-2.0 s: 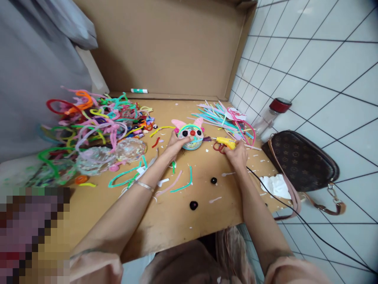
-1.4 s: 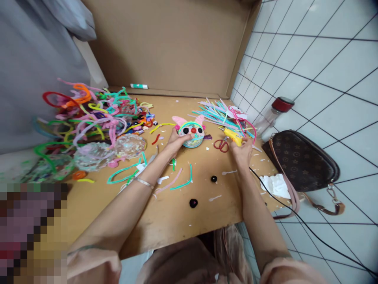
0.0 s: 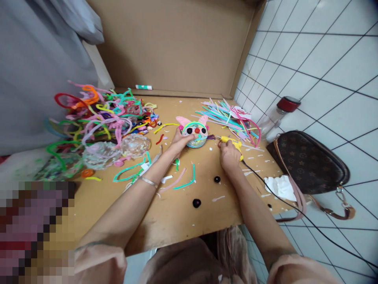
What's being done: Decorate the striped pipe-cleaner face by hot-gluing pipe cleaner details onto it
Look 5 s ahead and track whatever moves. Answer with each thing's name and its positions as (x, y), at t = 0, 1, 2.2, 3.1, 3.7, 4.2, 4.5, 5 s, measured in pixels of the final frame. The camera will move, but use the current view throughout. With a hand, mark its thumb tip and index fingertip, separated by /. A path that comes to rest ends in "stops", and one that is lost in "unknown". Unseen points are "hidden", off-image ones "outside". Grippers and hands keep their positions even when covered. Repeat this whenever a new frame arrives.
yellow hot glue gun: (234, 144) (234, 144) (234, 144) (234, 144) (231, 146) (234, 138) (225, 140) (233, 140)
red-handled scissors: (222, 144) (229, 134) (229, 135) (214, 147) (215, 148) (215, 148) (215, 148) (225, 147)
right hand: (223, 147)/(219, 147) (229, 139)/(231, 141) (227, 139)/(233, 139) (217, 156)/(211, 152) (236, 151)/(238, 144) (228, 148)/(240, 137) (225, 149)/(233, 137) (237, 149)/(242, 137)

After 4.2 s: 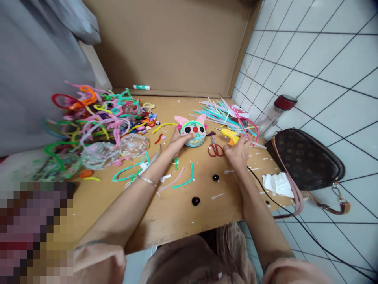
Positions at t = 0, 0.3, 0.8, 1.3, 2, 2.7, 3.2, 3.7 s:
yellow hot glue gun: (232, 136) (223, 138) (231, 139) (230, 142) (233, 145) stops
red-handled scissors: (214, 147) (214, 147) (224, 146) stops
right hand: (226, 147)/(238, 135) (224, 148)/(231, 136) (235, 148)/(240, 135) (232, 150)/(237, 140) (208, 135)/(207, 136) (199, 134)/(202, 136) stops

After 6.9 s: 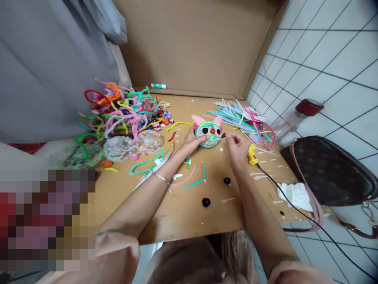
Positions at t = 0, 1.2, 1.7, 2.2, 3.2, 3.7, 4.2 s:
yellow hot glue gun: (251, 151) (250, 143) (247, 144) (240, 146) (259, 144) (249, 165) (242, 157)
right hand: (228, 136)/(224, 138) (245, 152)/(251, 151) (235, 150)/(244, 149) (234, 150)/(240, 147) (249, 149)/(255, 153) (245, 173)/(249, 174) (240, 163)/(242, 163)

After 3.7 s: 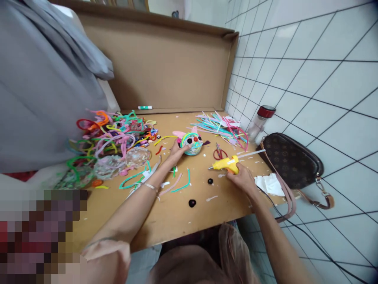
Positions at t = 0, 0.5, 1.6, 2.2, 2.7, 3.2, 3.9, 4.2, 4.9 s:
yellow hot glue gun: (227, 164) (222, 158) (234, 158) (230, 151) (222, 142) (228, 153) (229, 156) (229, 156) (225, 155)
right hand: (228, 172)/(231, 173) (223, 165)/(225, 164) (231, 164)/(236, 164) (224, 155)/(231, 156) (217, 146)/(223, 143) (225, 157)/(232, 158) (202, 147)/(200, 144) (202, 148)/(201, 146) (212, 149)/(212, 147)

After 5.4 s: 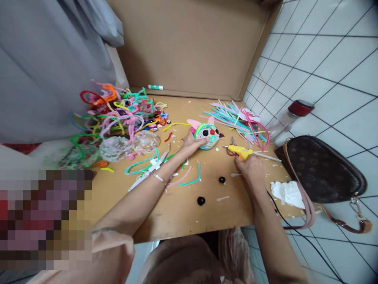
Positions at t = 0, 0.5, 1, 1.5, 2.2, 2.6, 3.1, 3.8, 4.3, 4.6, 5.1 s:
yellow hot glue gun: (242, 152) (246, 142) (236, 142) stops
right hand: (236, 156)/(245, 159) (236, 147)/(246, 147) (233, 149)/(238, 147) (234, 148)/(240, 147) (235, 150)/(241, 148) stops

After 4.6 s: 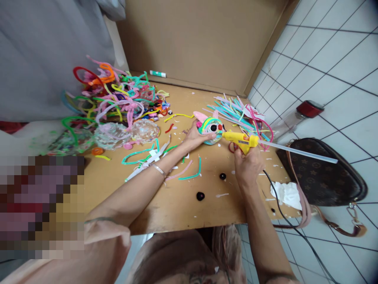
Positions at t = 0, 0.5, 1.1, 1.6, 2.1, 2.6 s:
yellow hot glue gun: (243, 140) (243, 140) (244, 141) (251, 141) (253, 159) (256, 163)
left hand: (216, 136)/(205, 123) (216, 135)/(205, 124) (216, 136)/(204, 123) (216, 136)/(204, 122) (213, 134)/(204, 121) (208, 134)/(203, 122)
right hand: (238, 148)/(242, 149) (238, 148)/(242, 148) (238, 148)/(242, 148) (240, 146)/(246, 148) (249, 164)/(258, 166) (221, 133)/(232, 125)

